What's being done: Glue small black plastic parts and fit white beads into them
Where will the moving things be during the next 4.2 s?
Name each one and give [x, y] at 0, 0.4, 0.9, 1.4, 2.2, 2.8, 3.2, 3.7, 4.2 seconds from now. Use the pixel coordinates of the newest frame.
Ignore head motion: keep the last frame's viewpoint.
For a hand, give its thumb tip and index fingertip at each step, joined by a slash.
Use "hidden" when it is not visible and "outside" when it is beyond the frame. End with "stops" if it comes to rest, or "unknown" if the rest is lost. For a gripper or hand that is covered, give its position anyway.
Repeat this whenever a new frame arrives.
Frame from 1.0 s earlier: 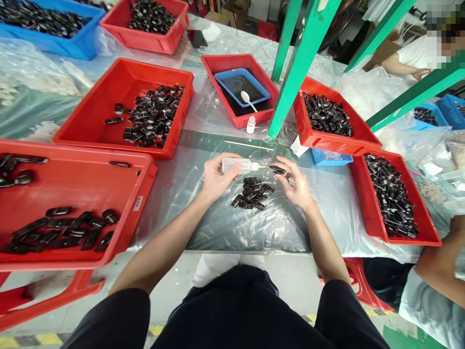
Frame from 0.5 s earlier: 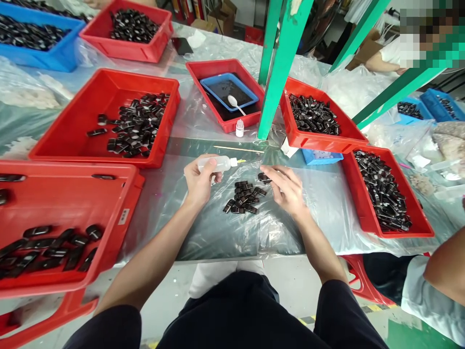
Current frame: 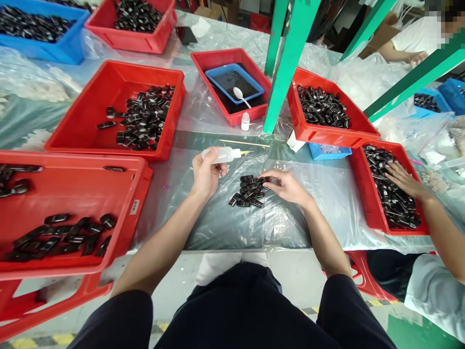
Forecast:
translucent glue bottle with yellow nozzle: [223, 155] [224, 157] [234, 166] [235, 166] [238, 169] [236, 166] [237, 166] [237, 166] [225, 151]
small black plastic part: [267, 179] [271, 175] [272, 172] [272, 174] [269, 174] [270, 170] [271, 170] [271, 169] [268, 172]
left hand: [219, 145]/[225, 154] [222, 148]/[227, 155] [237, 159]/[237, 164] [238, 159]/[237, 165] [244, 162]/[241, 168] [239, 162]/[240, 164] [239, 161]/[240, 165] [239, 161]/[241, 164] [222, 150]/[227, 149]
right hand: [263, 183]/[257, 179] [265, 177]/[262, 178] [269, 176]/[266, 179] [269, 176]/[263, 179] [272, 173]/[258, 173] [271, 174]/[262, 167] [271, 174]/[264, 165] [272, 173]/[265, 165] [267, 176]/[262, 169]

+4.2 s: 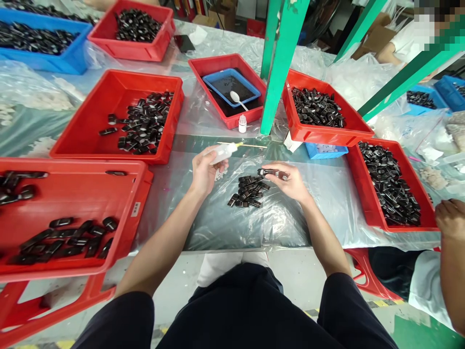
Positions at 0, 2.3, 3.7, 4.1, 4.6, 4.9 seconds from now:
translucent glue bottle with yellow nozzle: [222, 152] [196, 144] stops
small black plastic part: [265, 172] [325, 258] hidden [265, 177] [265, 181] [277, 170]
left hand: [219, 152]/[224, 151] [234, 161]/[232, 149] [251, 173]/[253, 166] [242, 168]/[245, 162] stops
right hand: [264, 175]/[259, 169] [312, 256]/[312, 261] unknown

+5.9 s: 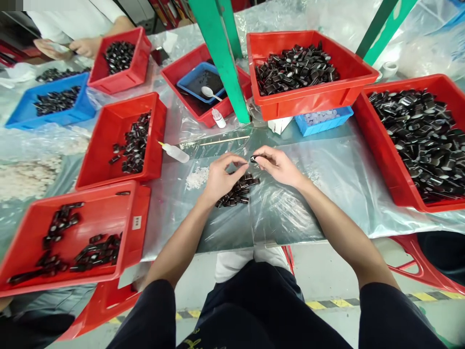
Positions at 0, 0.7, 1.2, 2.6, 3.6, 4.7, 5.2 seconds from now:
small black plastic part: [256, 159] [250, 168] [252, 172] [253, 162] [251, 164] [267, 177] [279, 184]
left hand: [248, 165]/[247, 166] [246, 169]/[245, 172] [249, 171]/[246, 167] [243, 170]/[246, 170] [245, 166]/[245, 166] [248, 173]/[248, 171] [258, 184]/[259, 180]
right hand: [254, 159]/[254, 160] [249, 167]/[249, 170] [248, 172]/[251, 176] [251, 166]/[257, 163] [247, 166]/[256, 165] [256, 181]/[265, 182] [268, 175]/[276, 172]

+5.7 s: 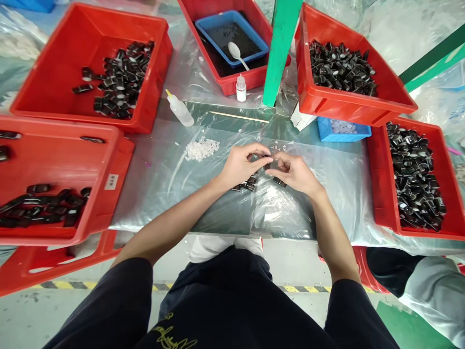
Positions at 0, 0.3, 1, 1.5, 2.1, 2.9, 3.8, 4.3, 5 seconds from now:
small black plastic part: [272, 163] [279, 151] [270, 159] [269, 160] [270, 167] hidden hidden hidden hidden
small black plastic part: hidden hidden hidden hidden hidden [266, 168] [271, 161] [271, 156] [271, 162]
left hand: [271, 159]/[270, 157] [260, 153]/[263, 153] [263, 154]/[263, 156] [263, 157]/[262, 159] [263, 162]/[257, 160] [265, 160]/[263, 161] [260, 153]/[261, 155] [265, 154]/[262, 155] [266, 158]/[260, 155]
right hand: [265, 170]/[274, 169] [276, 159]/[287, 164] [271, 163]/[272, 166] [270, 164]/[269, 166] [272, 170]/[271, 173] [263, 172]/[261, 167] [270, 164]/[271, 163] [270, 159]/[272, 157] [269, 165]/[272, 163]

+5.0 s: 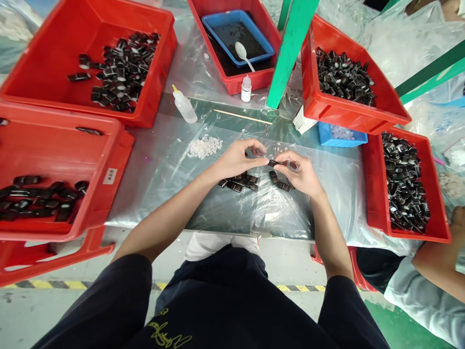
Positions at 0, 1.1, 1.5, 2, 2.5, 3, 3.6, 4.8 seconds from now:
small black plastic part: [274, 163] [276, 173] hidden hidden hidden hidden hidden hidden
small black plastic part: hidden hidden [264, 180] [282, 157] [285, 150] [276, 153] [277, 154] hidden
left hand: [270, 160]/[264, 156] [269, 161]/[267, 162] [265, 160]/[271, 158] [269, 159]/[269, 160] [266, 159]/[266, 161] [274, 151]/[271, 155] [275, 150]/[270, 154] [273, 150]/[275, 147]
right hand: [273, 166]/[275, 165] [265, 175]/[263, 172] [257, 183]/[258, 182] [281, 159]/[285, 156] [285, 152]/[289, 150] [279, 157]/[281, 154] [278, 157]/[280, 155] [283, 178]/[287, 182]

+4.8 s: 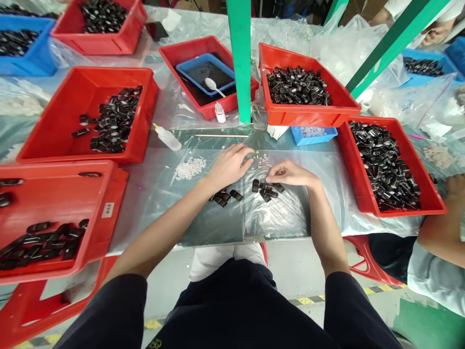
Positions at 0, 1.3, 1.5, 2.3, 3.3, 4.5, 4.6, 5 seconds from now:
small black plastic part: hidden hidden hidden [243, 179] [253, 162] [251, 168] [250, 168] [260, 169]
left hand: [251, 159]/[254, 156] [244, 166]/[243, 169] [242, 161]/[244, 163] [232, 155]/[237, 155] [243, 163]/[248, 162] [245, 169]/[247, 171] [247, 169]/[248, 170] [231, 168]/[230, 172]
right hand: [263, 181]/[270, 185] [267, 158]/[274, 165] [261, 161]/[266, 167] [240, 180]/[244, 178] [251, 161]/[257, 160] [247, 166]/[249, 166] [247, 167]/[249, 167] [254, 168]/[259, 171]

